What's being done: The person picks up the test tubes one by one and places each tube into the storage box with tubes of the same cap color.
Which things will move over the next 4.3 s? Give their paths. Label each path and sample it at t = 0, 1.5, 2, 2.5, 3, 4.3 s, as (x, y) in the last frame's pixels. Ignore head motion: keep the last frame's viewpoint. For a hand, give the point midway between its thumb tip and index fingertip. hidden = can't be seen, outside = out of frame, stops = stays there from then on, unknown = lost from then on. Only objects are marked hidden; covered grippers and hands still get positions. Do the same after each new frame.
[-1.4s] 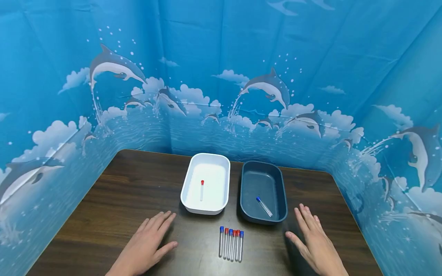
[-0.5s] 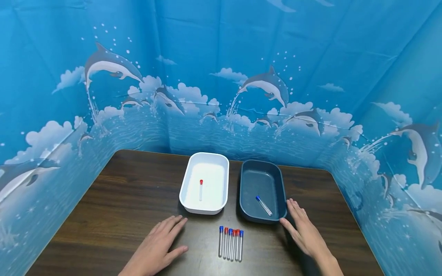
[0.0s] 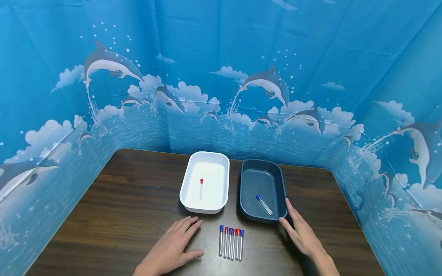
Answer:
blue-capped test tube: (220, 241) (220, 241) (218, 241) (226, 236) (235, 223) (252, 204)
left hand: (197, 237) (219, 241) (217, 242) (224, 238) (233, 225) (249, 205)

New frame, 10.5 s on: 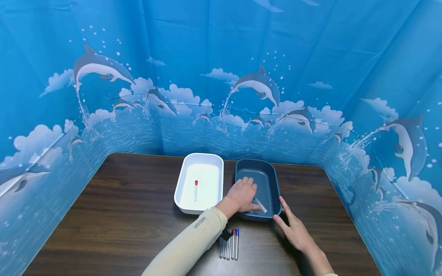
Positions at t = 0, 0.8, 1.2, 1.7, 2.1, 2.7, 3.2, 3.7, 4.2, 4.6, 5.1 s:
blue-capped test tube: (224, 248) (224, 248) (224, 248) (224, 248) (224, 248) (224, 248) (226, 244) (225, 244) (224, 242) (224, 241) (227, 237)
left hand: (253, 199) (253, 199) (249, 210) (234, 228) (228, 235) (225, 242) (223, 244) (224, 244) (222, 244) (222, 243) (224, 240)

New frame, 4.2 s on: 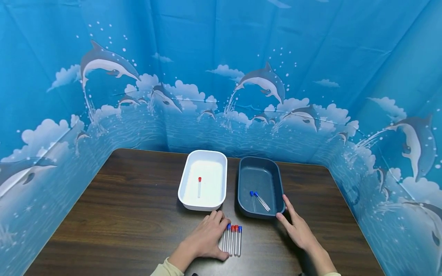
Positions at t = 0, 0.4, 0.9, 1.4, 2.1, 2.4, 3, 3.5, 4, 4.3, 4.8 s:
blue-capped test tube: (228, 238) (228, 238) (230, 234) (235, 225) (243, 210) (246, 203) (252, 197) (257, 193) (260, 196) (260, 197) (259, 200)
left hand: (226, 240) (225, 239) (227, 236) (233, 227) (240, 211) (243, 204) (248, 198) (254, 194) (256, 197) stops

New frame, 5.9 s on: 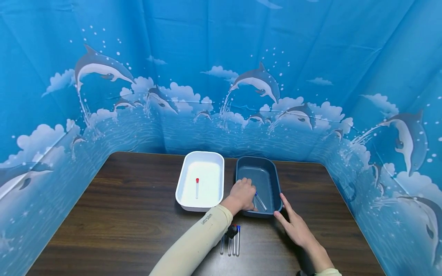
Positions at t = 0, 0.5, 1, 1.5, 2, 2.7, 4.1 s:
left hand: (250, 202) (250, 203) (250, 204) (250, 203) (252, 200) (256, 196) (254, 214)

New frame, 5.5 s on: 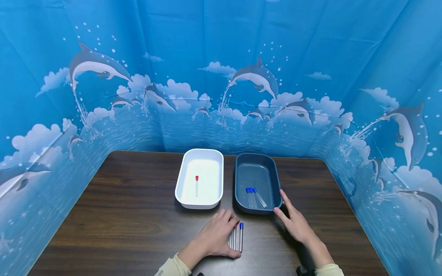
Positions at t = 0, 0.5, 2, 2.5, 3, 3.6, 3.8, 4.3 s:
blue-capped test tube: (241, 238) (248, 239) (244, 235) (242, 224) (242, 206) (247, 194) (250, 192) (254, 192)
left hand: (236, 238) (241, 238) (241, 236) (239, 224) (240, 206) (244, 194) (246, 193) (252, 193)

